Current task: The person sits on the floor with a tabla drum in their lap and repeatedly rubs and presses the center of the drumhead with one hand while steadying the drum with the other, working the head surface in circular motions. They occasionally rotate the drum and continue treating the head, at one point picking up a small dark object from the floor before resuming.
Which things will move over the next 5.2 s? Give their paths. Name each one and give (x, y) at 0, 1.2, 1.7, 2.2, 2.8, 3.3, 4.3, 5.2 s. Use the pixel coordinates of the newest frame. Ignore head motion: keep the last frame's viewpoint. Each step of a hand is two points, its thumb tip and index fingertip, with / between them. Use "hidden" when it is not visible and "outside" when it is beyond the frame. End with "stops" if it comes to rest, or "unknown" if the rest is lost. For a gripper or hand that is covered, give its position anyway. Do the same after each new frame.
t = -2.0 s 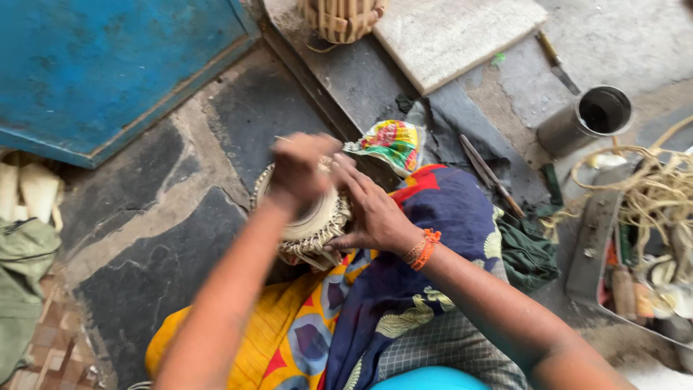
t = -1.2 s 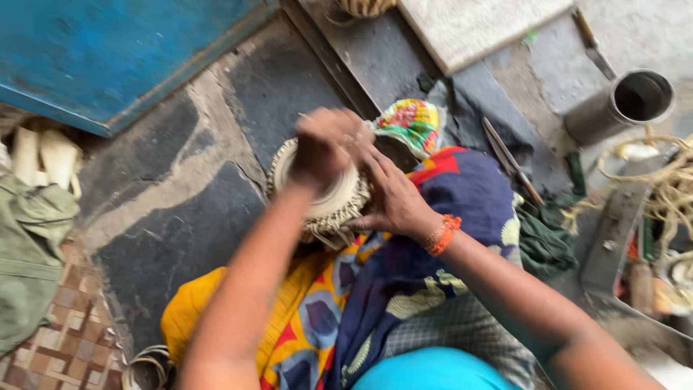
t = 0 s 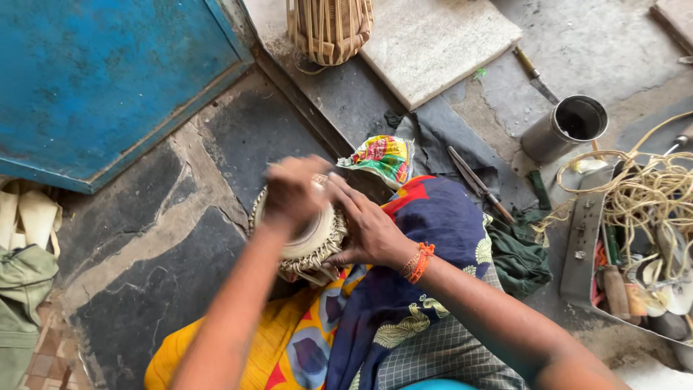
small tabla drum with braided rim: (300, 230) (310, 235) (311, 233) (312, 234) (309, 232) (313, 237) (331, 240) (329, 232)
left hand: (338, 179)/(326, 171) (334, 196)/(323, 194) (321, 191)/(315, 197) (345, 224)/(332, 220) (340, 220)/(335, 220) (333, 207)/(328, 212) (288, 204)/(297, 190) (294, 211)/(290, 190)
right hand: (328, 266)/(332, 185) (337, 272)/(343, 191) (344, 275)/(347, 195) (341, 275)/(349, 194) (339, 278)/(348, 197) (342, 281)/(350, 200) (297, 244)/(297, 233) (301, 260)/(298, 246)

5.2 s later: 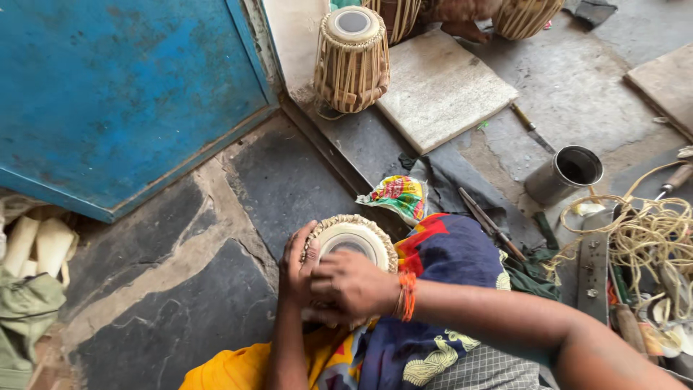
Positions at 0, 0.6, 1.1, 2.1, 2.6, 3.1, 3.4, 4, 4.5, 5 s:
right hand: (324, 292)/(322, 277) (331, 260)/(327, 249) (325, 277)/(327, 261) (330, 276)/(330, 257) (325, 274)/(330, 260) (330, 256)/(339, 248) (324, 262)/(334, 251) (330, 262)/(335, 250) (344, 273)/(345, 262) (322, 266)/(322, 252)

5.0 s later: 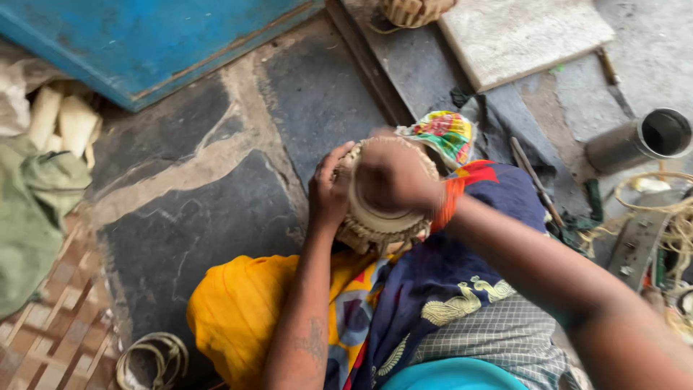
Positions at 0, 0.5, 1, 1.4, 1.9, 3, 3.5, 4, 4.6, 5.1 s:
small tabla drum with braided rim: (386, 197) (380, 187) (384, 195) (385, 194) (390, 190) (409, 172) (408, 172) (389, 176) (359, 186) (386, 178)
left hand: (347, 162)/(347, 146) (332, 162)/(317, 154) (338, 168)/(341, 147) (336, 168)/(338, 149) (343, 165)/(345, 145) (360, 119)/(364, 120) (363, 116)/(367, 122) (336, 135)/(348, 132) (296, 202)/(294, 197) (338, 152)/(340, 132)
right hand: (358, 188)/(361, 172) (350, 206)/(352, 189) (369, 183)/(376, 167) (364, 188)/(364, 174) (376, 168)/(385, 160) (371, 91)/(383, 102) (370, 90)/(381, 100) (372, 183)/(382, 171) (346, 199)/(336, 187) (370, 134)/(381, 135)

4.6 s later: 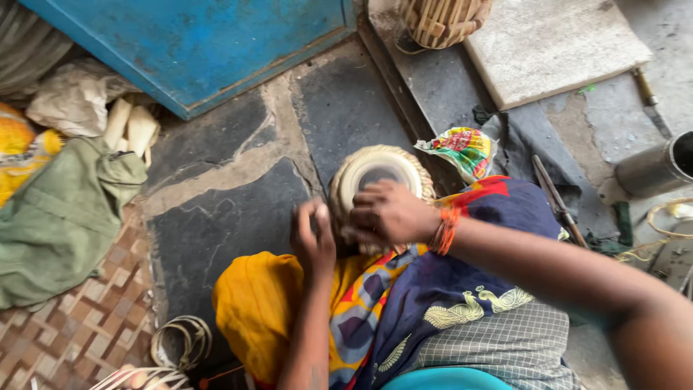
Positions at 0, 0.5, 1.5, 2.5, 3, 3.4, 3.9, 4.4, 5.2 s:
small tabla drum with braided rim: (381, 197) (408, 191) (417, 185) (412, 191) (419, 185) (415, 192) (410, 185) (412, 187) (417, 184)
left hand: (321, 209)/(320, 204) (363, 164)/(366, 146) (377, 148)/(378, 137) (379, 146)/(379, 138) (381, 146)/(381, 137) (374, 150)/(375, 145) (367, 148)/(370, 137) (378, 149)/(378, 137) (383, 150)/(384, 138)
right hand: (367, 209)/(359, 197) (393, 148)/(404, 150) (405, 135)/(421, 135) (384, 117)/(394, 117) (387, 108)/(403, 111) (376, 131)/(388, 127) (402, 132)/(414, 129) (399, 136)/(414, 133) (400, 107)/(404, 112)

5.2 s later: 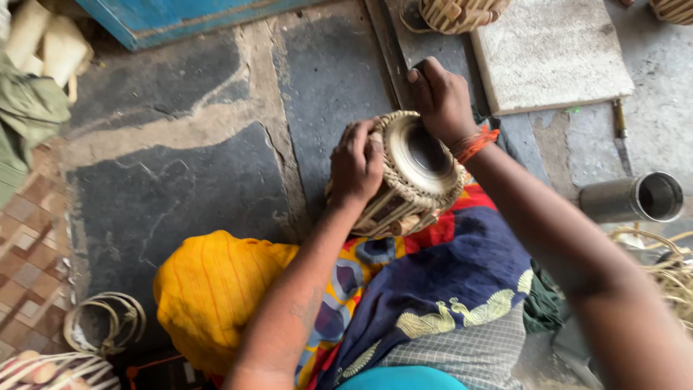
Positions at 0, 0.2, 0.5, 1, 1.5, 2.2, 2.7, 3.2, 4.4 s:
small tabla drum with braided rim: (406, 175) (398, 183) (400, 187) (397, 179) (387, 184) (371, 205) (384, 185) stops
left hand: (377, 131)/(378, 117) (378, 131)/(381, 119) (377, 134)/(378, 119) (354, 138)/(358, 121) (342, 151)/(343, 133) (378, 254)/(323, 187) (404, 234)/(349, 167) (403, 239)/(345, 169) (409, 234)/(347, 164)
right hand: (407, 85)/(409, 92) (399, 96)/(401, 100) (399, 101)/(397, 102) (380, 101)/(383, 98) (352, 162)/(359, 150) (365, 189)/(367, 166) (367, 208)/(375, 195) (366, 191)/(373, 169) (363, 154)/(380, 146)

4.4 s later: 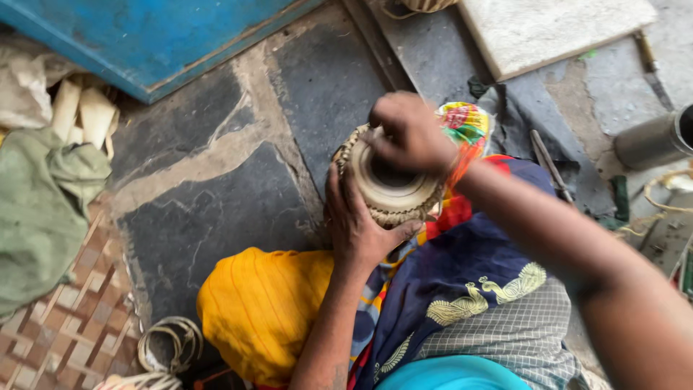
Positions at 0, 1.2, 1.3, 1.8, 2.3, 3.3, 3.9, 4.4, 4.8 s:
small tabla drum with braided rim: (390, 179) (396, 170) (396, 178) (398, 166) (399, 171) (396, 172) (402, 173) (397, 176) (398, 179)
left hand: (424, 219)/(347, 162) (433, 220)/(376, 157) (433, 214)/(359, 155) (433, 206)/(359, 149) (433, 211)/(360, 151) (432, 203)/(361, 144) stops
right hand: (364, 149)/(379, 138) (356, 181)/(363, 162) (362, 130)/(364, 133) (362, 155)/(357, 145) (365, 107)/(364, 104) (362, 121)/(367, 107) (362, 112)/(376, 105) (360, 134)/(369, 126) (358, 127)/(371, 122)

